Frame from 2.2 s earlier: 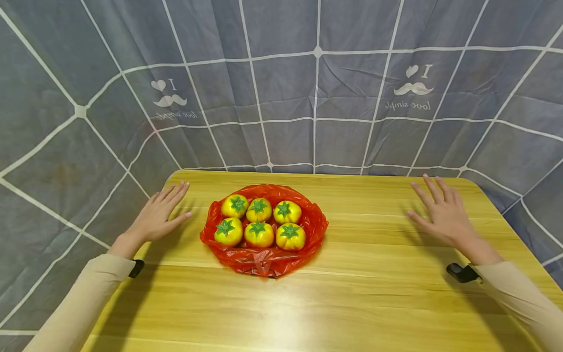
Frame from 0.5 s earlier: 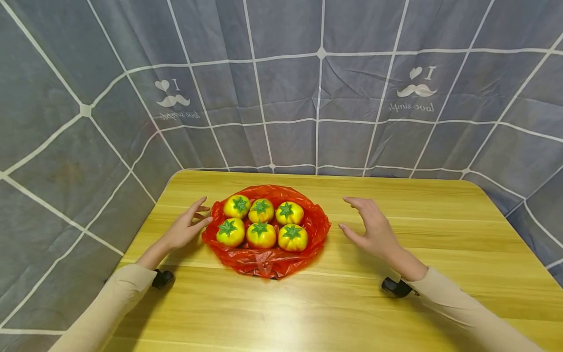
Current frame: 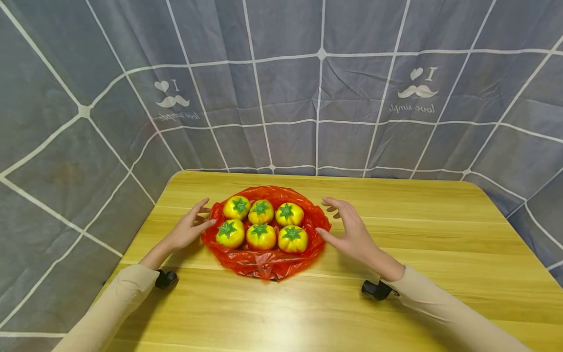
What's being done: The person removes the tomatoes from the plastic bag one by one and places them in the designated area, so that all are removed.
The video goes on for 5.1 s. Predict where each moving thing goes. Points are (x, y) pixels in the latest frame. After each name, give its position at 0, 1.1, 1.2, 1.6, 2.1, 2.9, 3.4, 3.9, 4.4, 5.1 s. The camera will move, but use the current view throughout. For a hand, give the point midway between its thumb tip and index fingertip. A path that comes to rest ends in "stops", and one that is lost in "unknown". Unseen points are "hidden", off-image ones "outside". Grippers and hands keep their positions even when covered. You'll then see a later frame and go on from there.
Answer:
right hand: (317, 216) (297, 230) (296, 230) (294, 232) (292, 237) (290, 240) (290, 240) (290, 240) (291, 240) (294, 236)

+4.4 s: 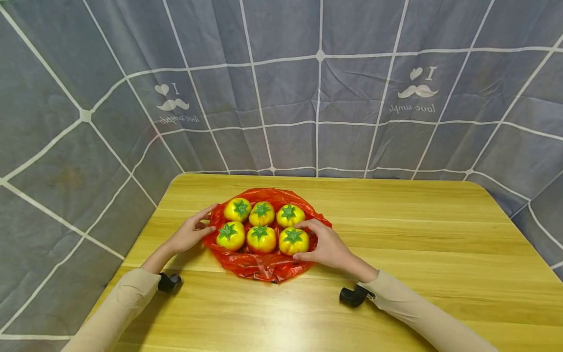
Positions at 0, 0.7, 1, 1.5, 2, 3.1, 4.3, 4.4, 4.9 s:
yellow tomato with green top: (294, 241) (297, 236) (303, 230) (310, 227) (317, 227) (348, 222) (352, 214) stops
right hand: (291, 242) (295, 238) (299, 231) (307, 229) (315, 228) (347, 225) (351, 215) stops

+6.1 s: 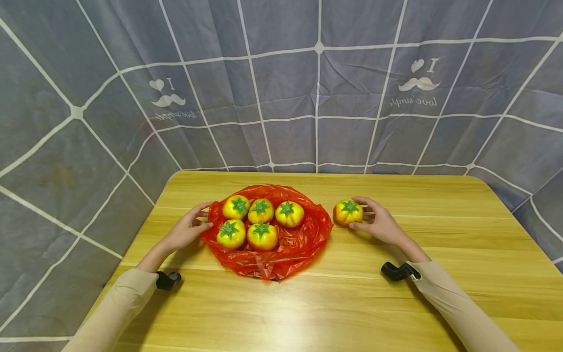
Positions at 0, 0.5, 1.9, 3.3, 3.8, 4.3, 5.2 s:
right hand: (348, 212) (350, 213) (351, 207) (344, 201) (322, 205) (303, 212) (283, 222)

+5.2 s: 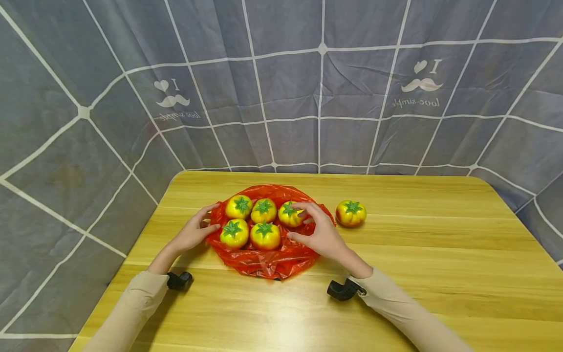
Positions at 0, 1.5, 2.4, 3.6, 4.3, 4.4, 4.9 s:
right hand: (287, 221) (270, 233) stops

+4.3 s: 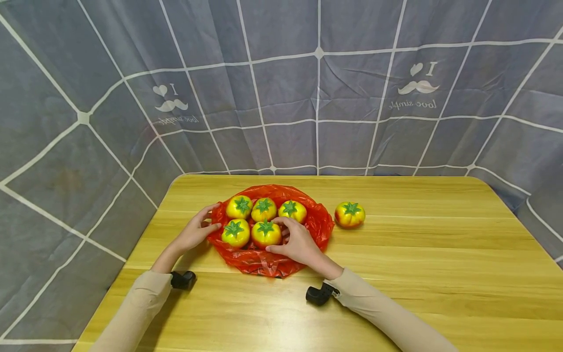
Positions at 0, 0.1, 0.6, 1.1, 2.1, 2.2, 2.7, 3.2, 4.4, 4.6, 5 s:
yellow tomato with green top: (267, 234) (267, 234) (267, 234) (269, 235) (273, 234) (274, 234) (276, 232) (280, 230) (293, 230) (299, 231) (310, 230)
right hand: (266, 236) (266, 236) (266, 236) (268, 237) (273, 238) (274, 237) (277, 235) (280, 233) (295, 233) (300, 234) (310, 233)

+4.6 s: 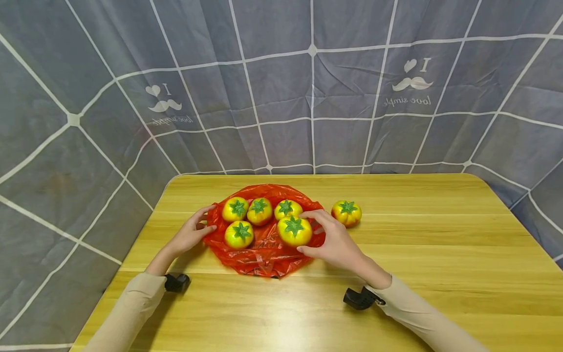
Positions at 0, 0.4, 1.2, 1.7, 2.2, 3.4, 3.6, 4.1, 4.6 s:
yellow tomato with green top: (295, 230) (305, 229) (331, 227) (346, 224) (365, 212) (383, 213) (385, 214) (385, 216) (380, 217)
right hand: (295, 233) (306, 232) (332, 231) (350, 229) (368, 217) (385, 216) (387, 217) (387, 220) (383, 221)

